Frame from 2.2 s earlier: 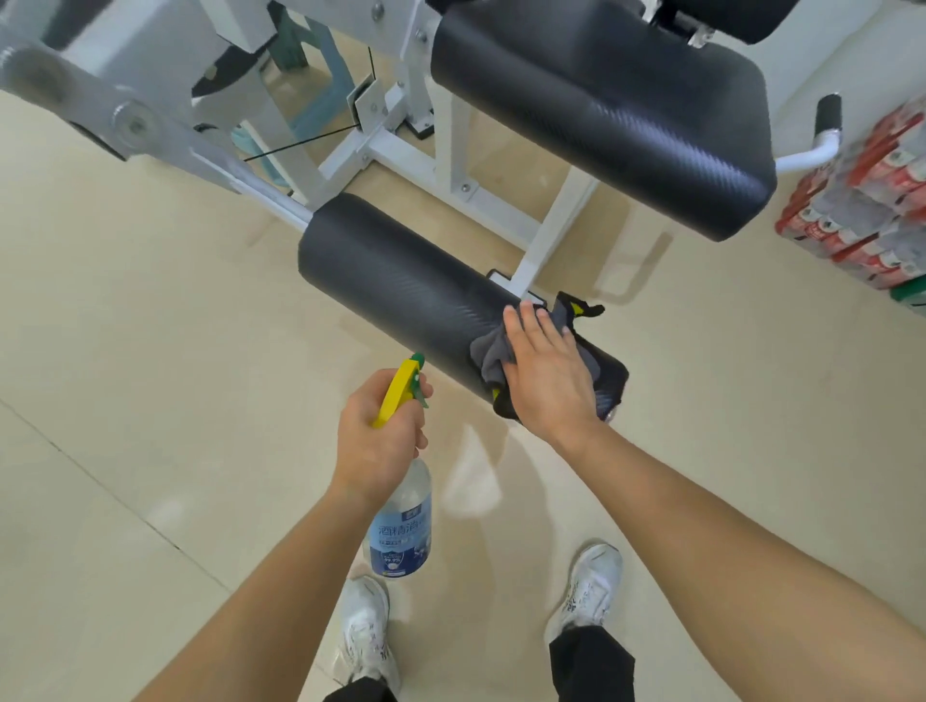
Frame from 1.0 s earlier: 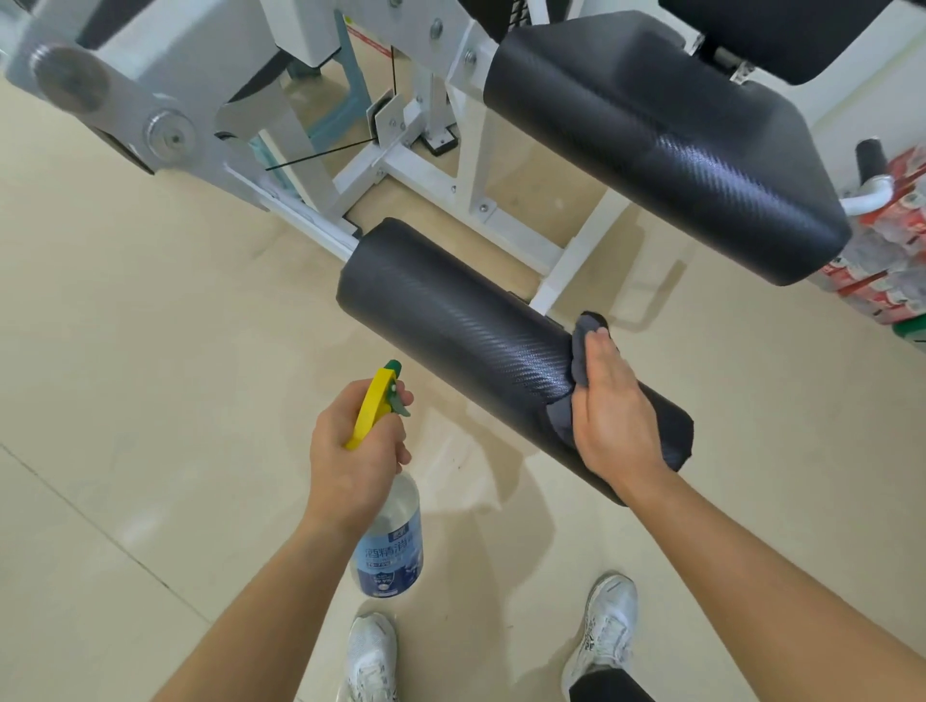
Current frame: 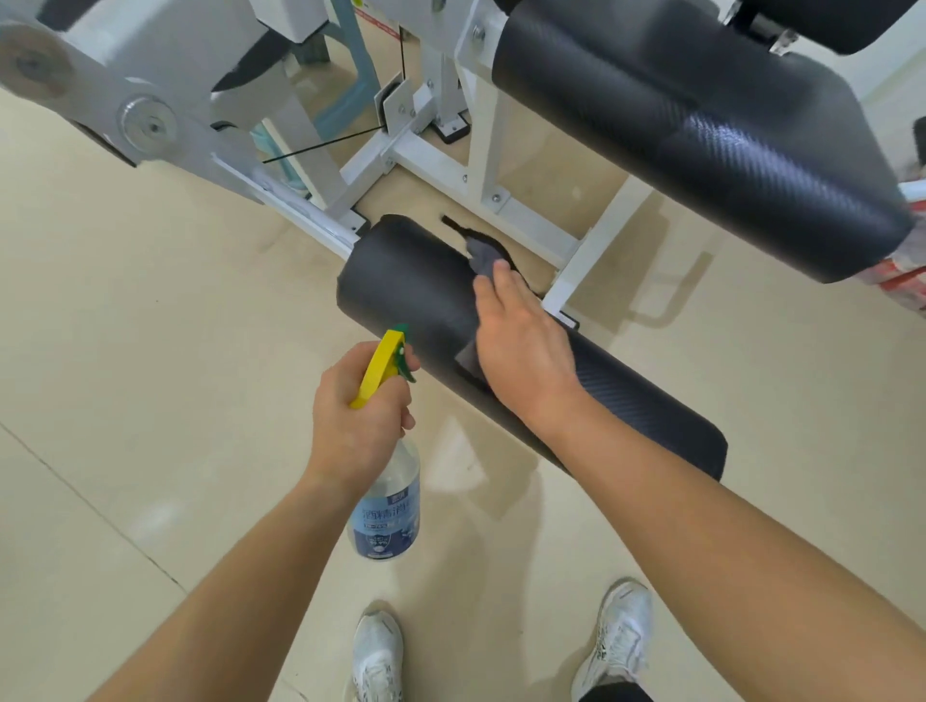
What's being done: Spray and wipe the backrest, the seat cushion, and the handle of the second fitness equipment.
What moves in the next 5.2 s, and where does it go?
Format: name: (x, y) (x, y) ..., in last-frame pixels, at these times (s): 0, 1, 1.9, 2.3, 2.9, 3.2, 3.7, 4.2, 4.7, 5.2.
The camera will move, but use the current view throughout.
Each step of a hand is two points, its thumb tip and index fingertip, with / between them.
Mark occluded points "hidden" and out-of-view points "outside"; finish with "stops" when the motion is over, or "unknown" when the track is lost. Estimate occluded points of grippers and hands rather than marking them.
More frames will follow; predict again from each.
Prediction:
clear spray bottle with yellow-green trigger and blue label: (383, 468) (290, 476) (366, 562) (388, 535) (232, 447) (231, 431) (268, 426) (291, 425) (277, 428) (461, 508)
gray and yellow cleaning cloth: (492, 297) (426, 253) (757, 377) (557, 418) (407, 295) (381, 283) (382, 256) (493, 323) (383, 255) (667, 434)
left hand: (392, 397)/(418, 369) (297, 402)/(325, 370) (385, 458)/(423, 431) (407, 453)/(438, 430) (260, 381)/(289, 356) (254, 363)/(281, 336) (288, 361)/(316, 336) (315, 360)/(343, 341) (302, 366)/(331, 344) (496, 441)/(534, 425)
right hand: (501, 322)/(488, 274) (412, 264)/(408, 219) (811, 338)/(749, 306) (567, 431)/(598, 371) (401, 219)/(416, 191) (412, 280)/(415, 254) (382, 293)/(389, 235) (502, 376)/(504, 308) (407, 274)/(414, 224) (649, 513)/(697, 426)

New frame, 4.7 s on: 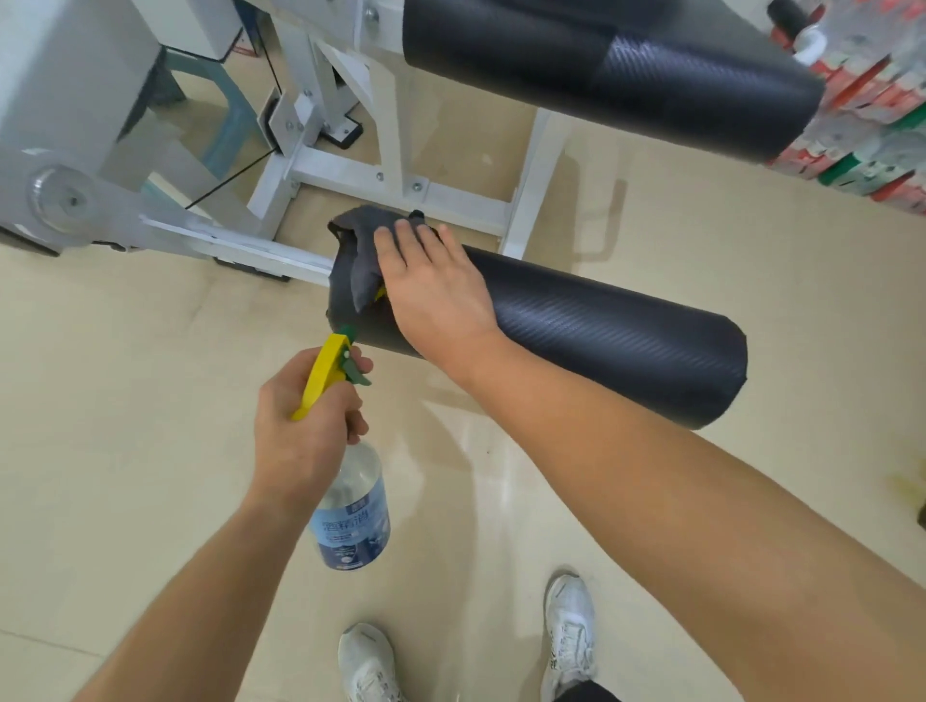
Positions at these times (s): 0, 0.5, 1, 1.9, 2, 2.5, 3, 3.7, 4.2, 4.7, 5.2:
clear spray bottle with yellow-green trigger and blue label: (347, 473) (567, 473) (492, 508) (475, 451) (445, 468) (421, 484) (345, 439) (328, 411) (364, 405) (353, 395) (351, 396)
gray and yellow cleaning cloth: (373, 263) (691, 339) (667, 313) (666, 314) (645, 319) (627, 304) (387, 243) (403, 268) (483, 318) (399, 246) (535, 314)
left hand: (345, 401)/(367, 368) (570, 398)/(603, 368) (504, 433)/(533, 411) (473, 378)/(494, 347) (449, 387)/(474, 360) (418, 400)/(438, 379) (328, 365)/(343, 334) (311, 344)/(324, 309) (342, 344)/(351, 312) (334, 337)/(347, 301) (339, 338)/(354, 301)
right hand: (406, 275)/(393, 223) (700, 415)/(716, 321) (696, 317)/(675, 292) (622, 323)/(617, 290) (609, 313)/(601, 283) (620, 312)/(620, 289) (384, 294)/(372, 247) (368, 262)/(367, 256) (487, 307)/(495, 304) (325, 190)/(349, 216) (533, 302)/(547, 308)

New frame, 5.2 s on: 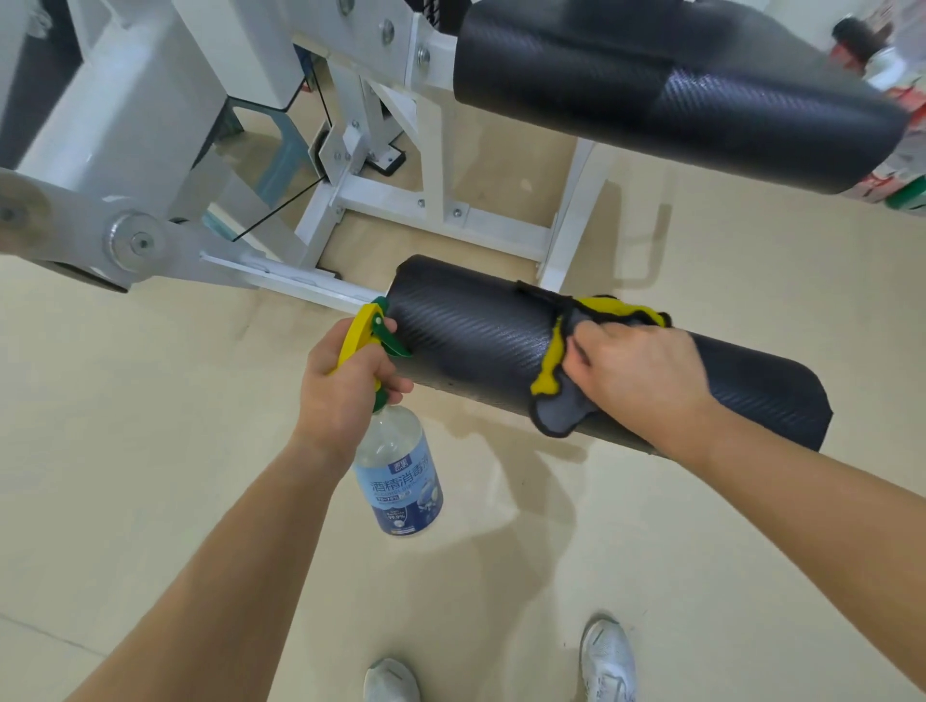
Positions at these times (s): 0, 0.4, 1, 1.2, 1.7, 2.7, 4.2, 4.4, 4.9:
clear spray bottle with yellow-green trigger and blue label: (392, 437) (383, 469) (469, 447) (449, 443) (329, 460) (379, 417) (384, 420) (357, 419) (466, 429)
gray and yellow cleaning cloth: (583, 355) (601, 384) (554, 398) (535, 426) (428, 461) (482, 342) (586, 364) (495, 330) (560, 357)
left hand: (382, 377)/(398, 339) (401, 387)/(419, 353) (515, 368)/(486, 318) (493, 375)/(483, 317) (407, 375)/(423, 297) (396, 330)/(397, 299) (385, 345)/(388, 317) (359, 351)/(362, 319) (473, 361)/(477, 324)
right hand: (582, 342)/(597, 349) (610, 312)/(613, 365) (564, 352)/(535, 349) (554, 426)/(591, 400) (504, 437)/(446, 389) (554, 412)/(565, 409) (549, 323)/(568, 332) (461, 303)/(471, 302) (537, 342)/(545, 351)

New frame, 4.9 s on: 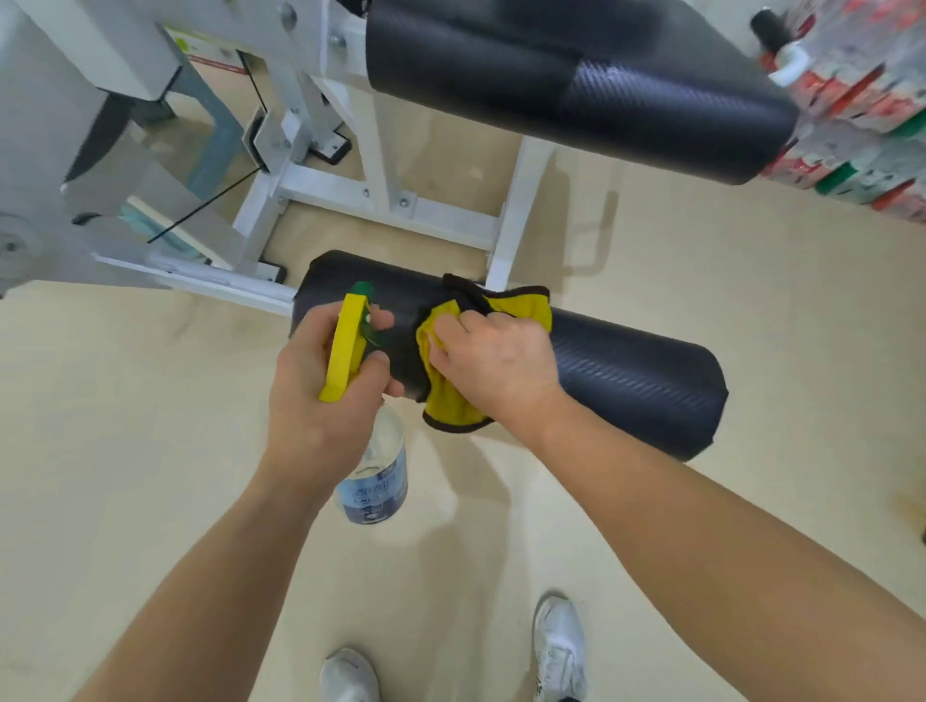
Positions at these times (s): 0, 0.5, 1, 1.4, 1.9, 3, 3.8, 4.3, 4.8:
clear spray bottle with yellow-green trigger and blue label: (369, 427) (490, 468) (318, 477) (388, 472) (439, 429) (329, 498) (273, 454) (301, 452) (295, 439)
gray and yellow cleaning cloth: (477, 350) (706, 414) (401, 327) (614, 410) (662, 345) (612, 377) (321, 302) (524, 361) (369, 275)
left hand: (376, 359)/(377, 322) (500, 398)/(514, 367) (330, 410)/(342, 371) (397, 401)/(411, 344) (446, 358)/(448, 293) (326, 409)/(346, 383) (256, 385)/(267, 330) (297, 370)/(314, 330) (296, 371)/(319, 333)
right hand: (455, 335)/(462, 344) (680, 375)/(699, 397) (360, 283)/(368, 298) (595, 375)/(615, 398) (643, 298)/(657, 323) (586, 318)/(597, 346) (265, 273)/(280, 267) (515, 324)/(535, 337) (308, 226)/(326, 237)

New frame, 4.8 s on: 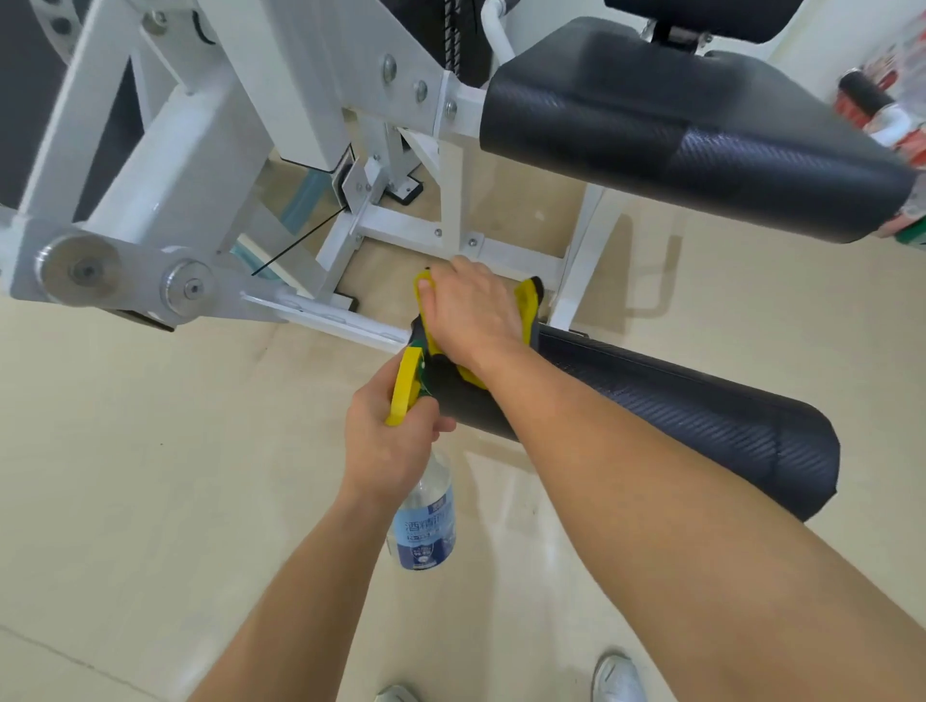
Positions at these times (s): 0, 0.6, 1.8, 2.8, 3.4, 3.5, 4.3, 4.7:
clear spray bottle with yellow-green trigger and blue label: (420, 478) (519, 500) (716, 603) (643, 565) (448, 560) (445, 566) (438, 538) (428, 537)
gray and yellow cleaning cloth: (477, 321) (681, 403) (808, 459) (841, 443) (563, 354) (609, 364) (625, 340) (548, 350)
left hand: (420, 411)/(446, 377) (532, 414)/(543, 386) (738, 508)/(747, 484) (654, 472)/(674, 448) (453, 469)/(478, 445) (449, 472)/(475, 450) (452, 443)/(470, 424) (432, 442)/(447, 421)
right hand: (429, 275)/(438, 284) (686, 365)/(688, 379) (791, 390)/(787, 413) (775, 387)/(774, 416) (517, 357)/(521, 351) (580, 390)/(585, 365) (636, 340)/(635, 341) (527, 349)/(520, 328)

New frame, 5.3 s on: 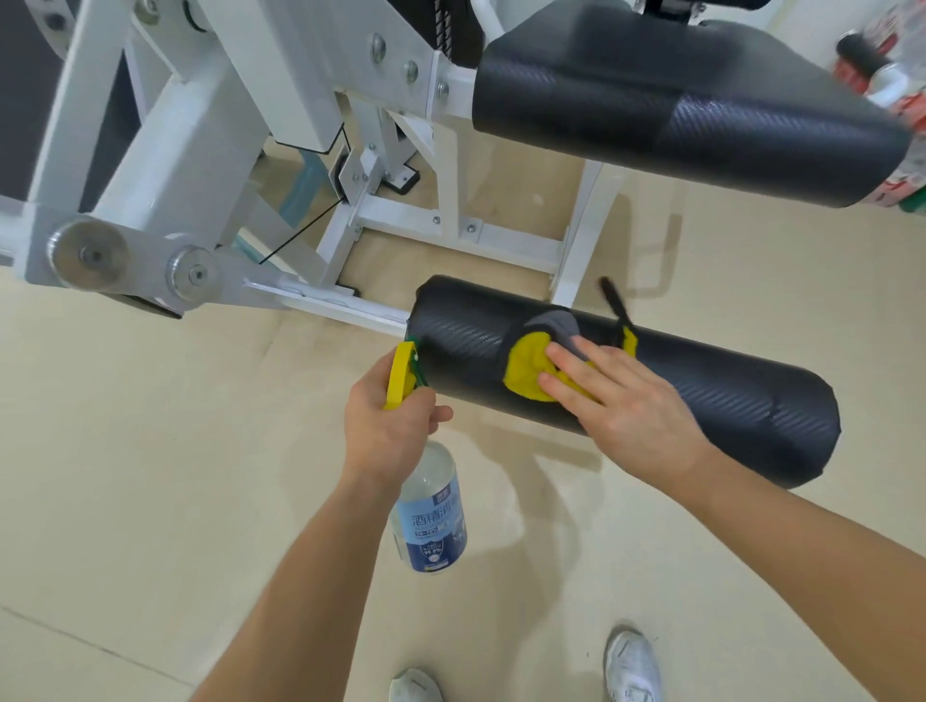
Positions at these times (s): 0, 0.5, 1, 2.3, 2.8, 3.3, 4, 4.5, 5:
clear spray bottle with yellow-green trigger and blue label: (425, 476) (394, 477) (544, 539) (669, 532) (653, 537) (642, 529) (493, 491) (347, 489) (421, 498)
gray and yellow cleaning cloth: (561, 355) (446, 318) (692, 406) (827, 379) (775, 462) (803, 389) (681, 378) (429, 298) (603, 403)
left hand: (416, 400)/(432, 366) (391, 408)/(407, 369) (552, 459)/(560, 413) (688, 460)/(715, 430) (671, 459)/(691, 429) (649, 445)/(653, 401) (486, 415)/(484, 373) (354, 421)/(366, 370) (421, 424)/(432, 381)
right hand: (589, 387)/(550, 367) (413, 346)/(394, 329) (706, 441)/(672, 421) (803, 380)/(771, 357) (768, 490)/(733, 458) (766, 365)/(729, 350) (673, 389)/(662, 356) (391, 330)/(371, 308) (615, 416)/(598, 417)

